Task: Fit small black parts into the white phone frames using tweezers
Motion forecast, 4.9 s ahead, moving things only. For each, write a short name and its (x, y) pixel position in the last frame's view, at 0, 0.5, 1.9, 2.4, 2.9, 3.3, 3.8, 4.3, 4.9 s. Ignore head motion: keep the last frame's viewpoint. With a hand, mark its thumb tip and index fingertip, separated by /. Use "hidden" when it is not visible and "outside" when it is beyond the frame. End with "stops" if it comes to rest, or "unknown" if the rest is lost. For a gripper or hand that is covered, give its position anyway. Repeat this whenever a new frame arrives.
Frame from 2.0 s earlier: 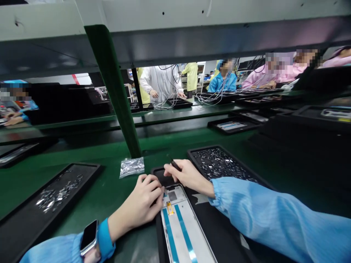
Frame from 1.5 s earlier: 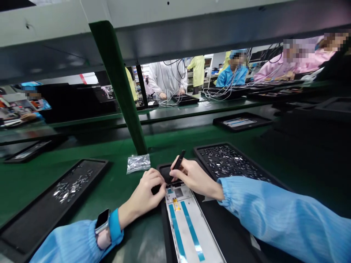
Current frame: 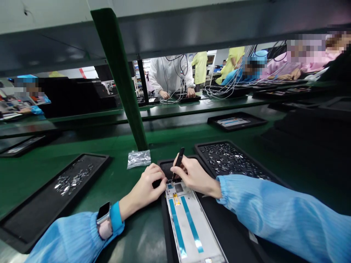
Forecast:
black tweezers: (178, 161) (191, 149) hidden (249, 220) (267, 208) (278, 202) (270, 194) (192, 166) (192, 165)
black tray with white phone frame: (189, 218) (191, 204) (168, 126) stops
black tray with white phone frame: (235, 122) (235, 122) (221, 118) (186, 159) (193, 217) (198, 224) (202, 229) (199, 221) (199, 221)
left hand: (166, 176)/(167, 183) (199, 256)/(187, 254) (220, 194)/(221, 182) unknown
right hand: (172, 166)/(174, 169) (180, 152)/(182, 156) (214, 126)/(215, 124) (244, 193)/(229, 193) outside (262, 200)/(251, 198) (249, 196)/(243, 195) (184, 187)/(186, 185) (181, 180)/(184, 183)

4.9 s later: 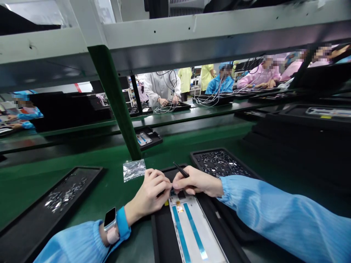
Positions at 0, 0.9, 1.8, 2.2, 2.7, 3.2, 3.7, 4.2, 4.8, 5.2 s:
black tweezers: (182, 171) (180, 185) (179, 183) (178, 184) (175, 189) (176, 175) (177, 171) (176, 171) (189, 160) (185, 168)
left hand: (169, 186)/(173, 190) (167, 184)/(169, 187) (166, 191)/(172, 188) (166, 191)/(172, 190) (165, 193)/(174, 191) (168, 193)/(172, 195) (167, 193)/(174, 194) (173, 187)/(175, 190) stops
right hand: (172, 187)/(176, 189) (176, 183)/(173, 185) (179, 187)/(178, 189) (180, 189)/(178, 189) (179, 190)/(180, 189) (178, 187)/(177, 188) (178, 186)/(176, 187) (178, 187)/(178, 188) (176, 156)/(178, 174) (174, 175)/(179, 173)

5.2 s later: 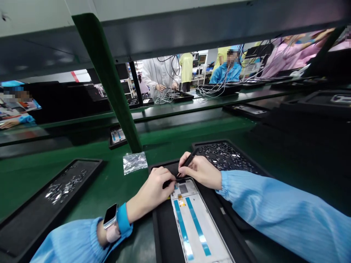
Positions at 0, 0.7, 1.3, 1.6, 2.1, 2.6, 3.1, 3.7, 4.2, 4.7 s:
black tweezers: (188, 161) (186, 162) (187, 162) (185, 163) (184, 163) (184, 163) (184, 162) (185, 162) (183, 164) (193, 152)
left hand: (174, 181)/(178, 184) (173, 181)/(177, 184) (174, 181)/(177, 185) (174, 181)/(178, 185) (172, 185)/(177, 187) (171, 183)/(176, 188) (166, 177)/(171, 185) (168, 177)/(175, 184) (170, 177)/(176, 183) unknown
right hand: (176, 169)/(181, 166) (177, 170)/(181, 169) (177, 170)/(181, 170) (175, 170)/(181, 171) (174, 169)/(181, 169) (175, 169)/(180, 170) (174, 170)/(179, 171) (175, 170)/(180, 172) (176, 172)/(180, 176) (181, 155)/(184, 157)

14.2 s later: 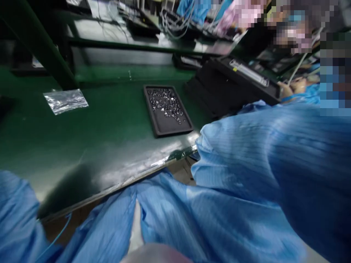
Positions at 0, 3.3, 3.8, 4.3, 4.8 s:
black tray with white phone frame: (189, 62) (189, 62) (176, 55) (169, 61) (130, 59)

